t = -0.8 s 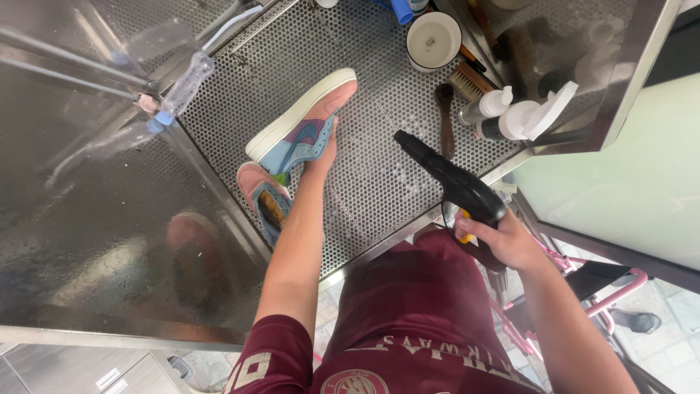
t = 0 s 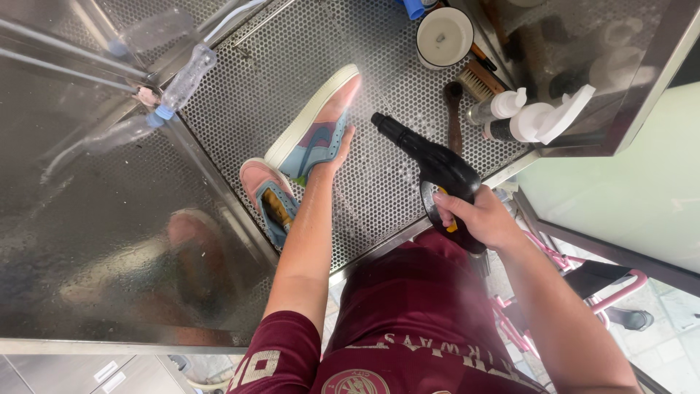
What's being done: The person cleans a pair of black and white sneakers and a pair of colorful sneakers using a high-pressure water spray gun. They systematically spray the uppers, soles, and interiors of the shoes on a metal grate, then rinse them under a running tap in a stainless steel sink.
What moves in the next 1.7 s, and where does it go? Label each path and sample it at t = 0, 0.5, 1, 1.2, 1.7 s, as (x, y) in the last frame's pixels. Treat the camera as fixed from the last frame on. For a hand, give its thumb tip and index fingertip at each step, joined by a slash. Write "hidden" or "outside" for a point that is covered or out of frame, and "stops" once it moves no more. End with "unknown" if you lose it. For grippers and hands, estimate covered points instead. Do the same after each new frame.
pink and blue sneaker: (316, 126) (312, 124) (298, 127) (292, 101) (296, 100)
black spray gun: (441, 166) (430, 166) (442, 166) (468, 186) (476, 194)
left hand: (353, 127)/(338, 121) (351, 129)/(337, 122) (334, 121)/(323, 117) (315, 114)/(312, 106) (318, 112)/(318, 106)
right hand: (438, 196)/(442, 204) (427, 196)/(432, 202) (442, 202)/(439, 199) (468, 221)/(469, 222) (474, 231)/(480, 234)

